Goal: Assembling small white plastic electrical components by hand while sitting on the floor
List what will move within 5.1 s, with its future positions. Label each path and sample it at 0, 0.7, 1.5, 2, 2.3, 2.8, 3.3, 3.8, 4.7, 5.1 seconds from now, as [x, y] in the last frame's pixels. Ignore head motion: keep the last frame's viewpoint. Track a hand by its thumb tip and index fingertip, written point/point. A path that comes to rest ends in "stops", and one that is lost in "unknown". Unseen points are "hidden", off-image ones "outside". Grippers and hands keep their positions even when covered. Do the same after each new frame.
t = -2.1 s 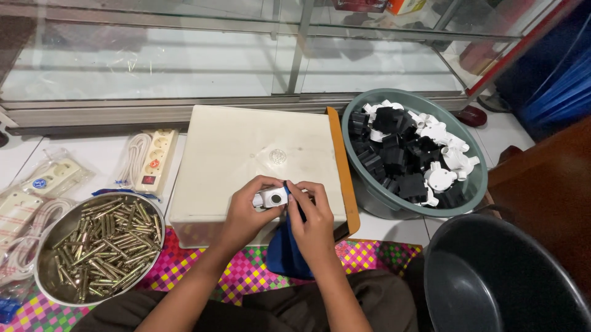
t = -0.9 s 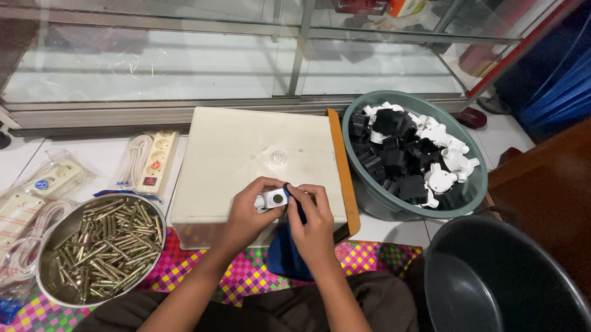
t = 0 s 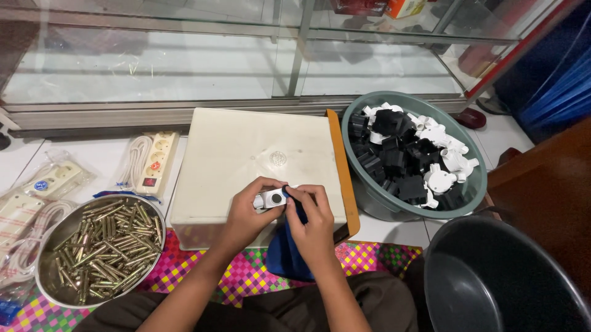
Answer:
left hand: [284, 208]/[284, 188] [282, 205]/[282, 185] [283, 208]/[284, 187] [282, 204]/[279, 185] [283, 200]/[277, 181] [287, 199]/[278, 179] [281, 195]/[275, 179] [286, 202]/[281, 181] [284, 200]/[278, 182] [283, 197]/[276, 182]
right hand: [289, 199]/[286, 190] [286, 201]/[284, 189] [288, 201]/[285, 190] [287, 201]/[284, 192] [290, 199]/[287, 191] [302, 195]/[296, 187] [296, 197]/[291, 188] [300, 196]/[295, 186] stops

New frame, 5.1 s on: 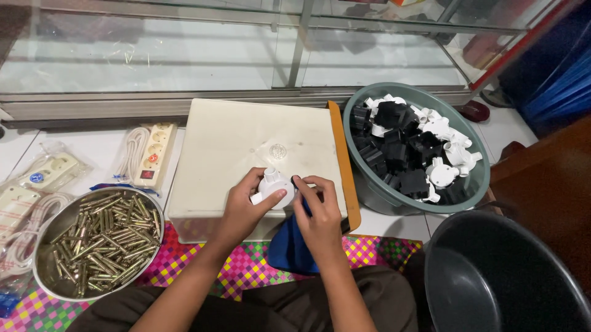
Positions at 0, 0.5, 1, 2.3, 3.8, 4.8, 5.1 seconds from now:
left hand: [283, 192]/[277, 176] [286, 197]/[278, 175] [287, 198]/[280, 177] [287, 204]/[284, 180] [279, 201]/[292, 198] [271, 197]/[288, 194] [269, 198]/[285, 194]

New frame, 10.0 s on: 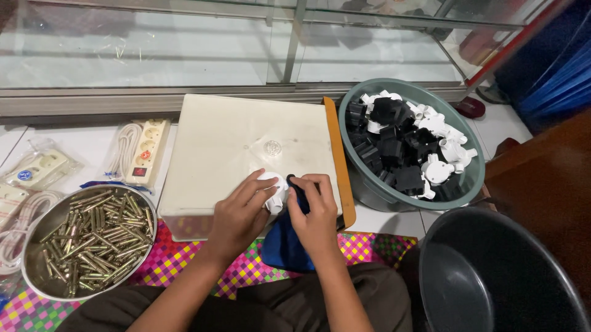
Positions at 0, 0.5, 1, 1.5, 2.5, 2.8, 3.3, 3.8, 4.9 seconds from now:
left hand: [267, 199]/[275, 193] [272, 200]/[276, 190] [268, 197]/[280, 197] [278, 204]/[278, 187] [284, 197]/[273, 177] [277, 192]/[268, 181] [279, 194]/[274, 176] [282, 196]/[278, 176] [280, 194]/[273, 174]
right hand: [292, 188]/[291, 181] [298, 187]/[294, 182] [304, 188]/[297, 183] [307, 189]/[299, 183] [298, 184]/[298, 176] [295, 185]/[287, 178] [294, 189]/[294, 183] [295, 184]/[295, 184] [291, 188]/[290, 190]

